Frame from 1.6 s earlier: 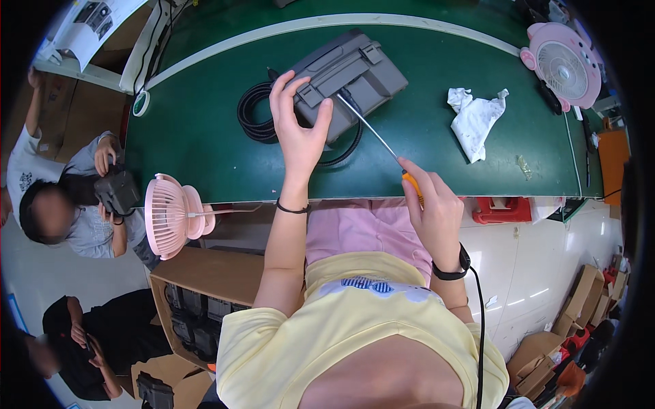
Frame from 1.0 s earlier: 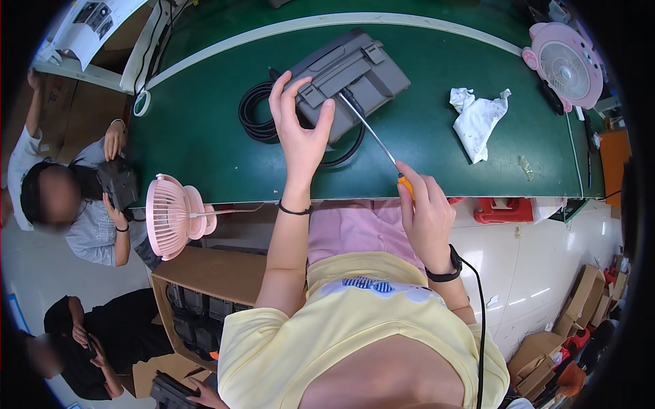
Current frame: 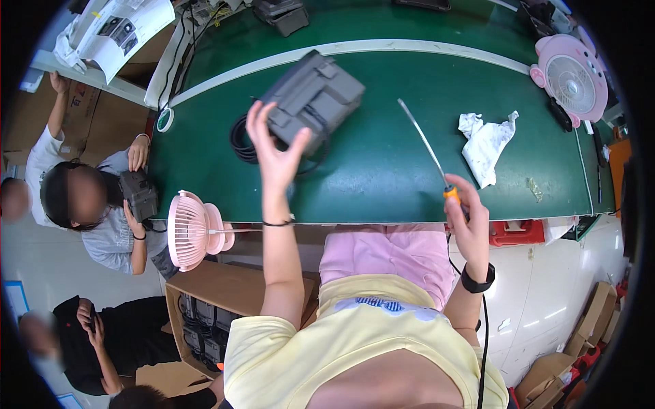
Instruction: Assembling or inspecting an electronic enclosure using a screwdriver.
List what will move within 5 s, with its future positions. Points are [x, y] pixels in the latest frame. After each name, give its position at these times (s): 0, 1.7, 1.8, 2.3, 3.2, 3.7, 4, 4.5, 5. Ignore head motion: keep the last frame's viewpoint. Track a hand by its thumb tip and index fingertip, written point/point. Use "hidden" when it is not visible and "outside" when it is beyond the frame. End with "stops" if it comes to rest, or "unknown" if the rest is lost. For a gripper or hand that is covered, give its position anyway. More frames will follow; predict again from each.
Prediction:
orange-handled screwdriver: [435, 162] [409, 146] [413, 147] [418, 135] [471, 135] [461, 140] stops
gray plastic battery case: [310, 100] [235, 110] stops
gray plastic battery case: [281, 14] [256, 15] [267, 15] [335, 35] [406, 172] [390, 169] [389, 168] [388, 170] [385, 172]
coiled black cable: [248, 139] hidden hidden hidden [208, 146] stops
coiled black cable: hidden hidden hidden hidden hidden [383, 173] [383, 173] [390, 168] [287, 160]
left hand: [309, 132]/[275, 106] [276, 34]/[251, 33] [271, 31]/[255, 30] [323, 63]/[310, 59] [375, 213]/[383, 203] [330, 104]/[324, 84] [334, 114]/[333, 97] [382, 184]/[376, 153] [276, 171]/[253, 157]
right hand: [447, 200]/[445, 180] [421, 178]/[423, 163] [419, 177]/[423, 161] [421, 167]/[423, 152] [459, 167]/[460, 145] [435, 177]/[448, 146] [436, 181]/[447, 147] stops

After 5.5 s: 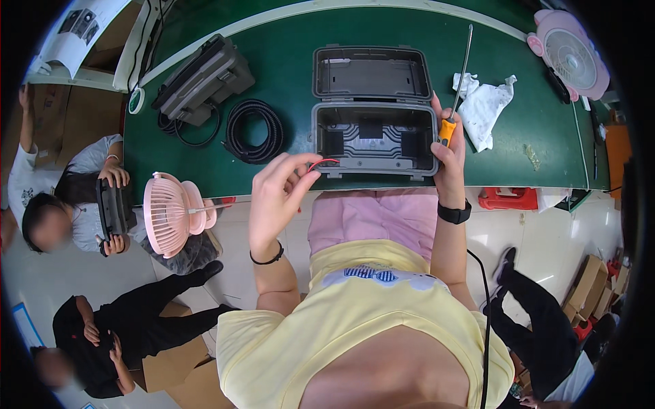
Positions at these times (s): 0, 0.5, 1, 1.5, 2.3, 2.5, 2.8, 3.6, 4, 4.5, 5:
orange-handled screwdriver: [458, 95] [469, 91] [472, 90] [468, 74] [479, 85] [480, 87] [467, 85] [480, 71] [476, 69] [474, 72] [482, 65]
gray plastic battery case: [375, 135] [380, 120] [376, 130] [370, 116] [388, 115] [387, 120] [380, 132] [380, 137] [376, 135] [375, 135] [376, 120]
red wire with white fuse holder: [310, 169] [328, 154] [328, 157] [307, 148] [363, 107] [377, 133] [376, 145] [352, 141] [343, 141] [350, 149] hidden
left hand: [315, 174]/[315, 154] [330, 166]/[345, 137] [318, 161]/[328, 156] [313, 117]/[329, 103] [346, 121]/[355, 109] [386, 146]/[380, 104] [359, 161]/[370, 141] [347, 172]/[346, 140] [358, 168]/[325, 133] [350, 170]/[330, 148] [356, 150]/[298, 125]
right hand: [433, 146]/[440, 109] [438, 135]/[453, 107] [436, 140]/[454, 107] [430, 122]/[451, 87] [445, 125]/[463, 97] [446, 133]/[463, 102] [442, 133]/[455, 105] [443, 98]/[461, 82] [437, 101]/[455, 84] [443, 100]/[455, 85] [462, 87]/[462, 81]

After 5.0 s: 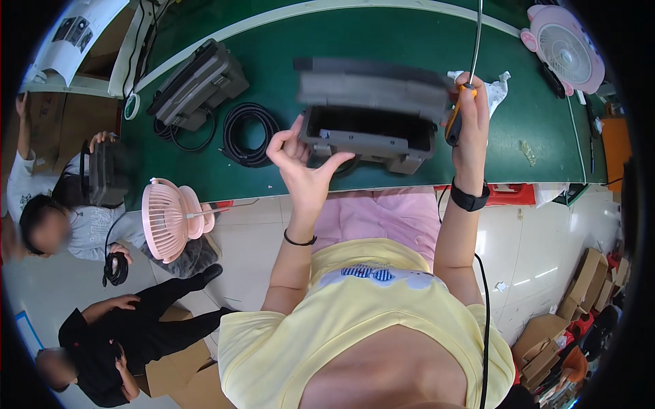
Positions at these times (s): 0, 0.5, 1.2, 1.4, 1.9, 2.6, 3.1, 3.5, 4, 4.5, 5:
orange-handled screwdriver: [475, 63] [457, 58] [481, 66] [475, 87] [478, 84] [404, 53] [369, 62] [389, 39] [418, 93] [391, 112] [392, 115]
gray plastic battery case: [370, 121] [366, 112] [359, 104] [353, 100] [355, 113] [351, 91] [347, 84] [355, 77] [348, 63] [339, 63] [341, 63]
left hand: [351, 151]/[293, 127] [339, 133]/[312, 111] [345, 127]/[313, 117] [341, 125]/[308, 118] [340, 136]/[309, 128] [330, 105]/[312, 82] [319, 106]/[314, 80] [350, 84]/[335, 35] [350, 53]/[335, 17] [318, 71]/[268, 45] [318, 77]/[275, 50]
right hand: [456, 86]/[455, 79] [430, 83]/[443, 75] [444, 92]/[460, 86] [429, 118]/[451, 107] [416, 114]/[442, 100] [401, 89]/[415, 76] [395, 105]/[396, 82] [395, 85]/[403, 64] [420, 135]/[429, 115] [416, 148]/[417, 130] [411, 149]/[413, 130]

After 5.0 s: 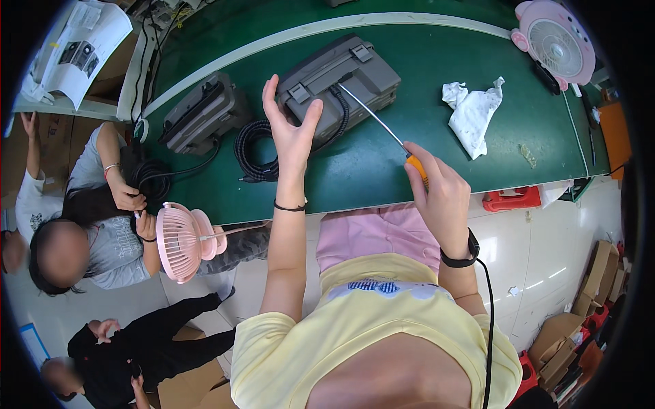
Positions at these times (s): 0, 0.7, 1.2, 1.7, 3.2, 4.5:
orange-handled screwdriver: [391, 134] [385, 136] [385, 134] [386, 133] [382, 147] [431, 123]
right hand: [411, 166]/[412, 147] [406, 169]/[405, 149] [415, 172]/[406, 150] [416, 171]/[406, 149] [404, 181]/[401, 157] [439, 165]/[438, 144]

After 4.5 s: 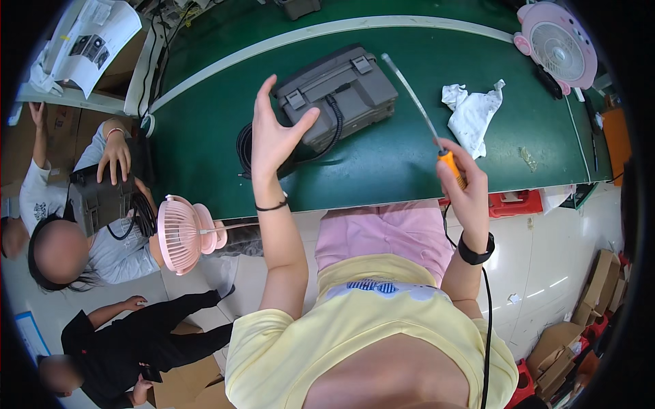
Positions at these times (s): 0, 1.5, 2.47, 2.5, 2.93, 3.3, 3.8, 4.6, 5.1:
orange-handled screwdriver: [428, 123] [425, 104] [428, 102] [429, 102] [442, 105] [444, 99] [445, 106] [443, 106] [440, 105]
gray plastic battery case: [336, 97] [203, 90] stops
gray plastic battery case: [299, 7] [299, 7] [288, 13] [292, 17] [361, 109] [378, 121] [372, 128] [372, 139] [368, 142]
coiled black cable: hidden hidden hidden hidden [353, 145] [353, 145] [353, 145] [274, 121] [272, 149]
left hand: [315, 110]/[273, 79] [225, 85]/[210, 60] [282, 45]/[272, 45] [286, 54]/[275, 52] [401, 201]/[397, 165] [330, 157]/[320, 124] [321, 55]/[316, 41] [263, 149]/[241, 130] [323, 184]/[341, 182]
right hand: [435, 164]/[435, 143] [417, 137]/[424, 116] [419, 132]/[424, 112] [420, 132]/[425, 112] [431, 135]/[437, 112] [429, 138]/[441, 105] [421, 152]/[439, 113] [420, 156]/[434, 114] [420, 156]/[430, 114]

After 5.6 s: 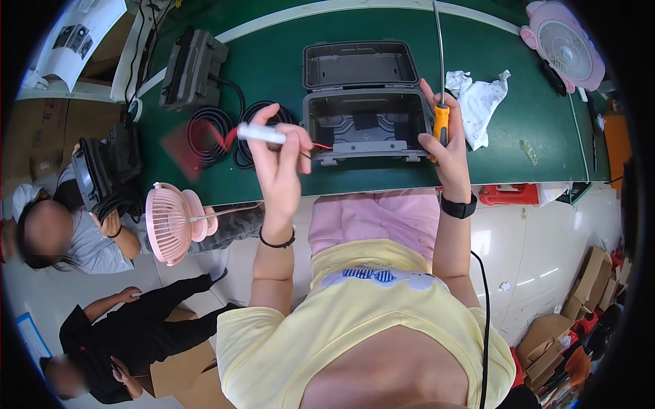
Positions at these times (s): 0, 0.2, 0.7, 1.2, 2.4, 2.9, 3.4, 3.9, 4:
orange-handled screwdriver: [442, 84] [445, 90] [445, 92] [446, 89] [467, 42] [480, 54] [445, 50] [431, 47] [432, 48]
gray plastic battery case: [367, 121] [368, 121] [369, 124] [368, 123] [369, 143] [371, 125] [361, 101] stops
red wire with white fuse holder: [261, 134] [288, 109] [341, 132] [328, 118] [339, 148] [340, 135] hidden hidden hidden
left hand: [293, 132]/[278, 105] [307, 112]/[306, 89] [338, 133]/[341, 114] [311, 182]/[314, 168] [355, 181]/[335, 162] [359, 159]/[305, 128] [350, 118]/[305, 106] [343, 116]/[308, 96] [341, 116]/[305, 91]
right hand: [421, 136]/[434, 93] [421, 141]/[435, 97] [420, 145]/[434, 100] [422, 141]/[435, 97] [436, 70]/[452, 48] [446, 81]/[465, 64] [418, 76]/[442, 59] [418, 75]/[434, 59] [418, 74]/[434, 58]

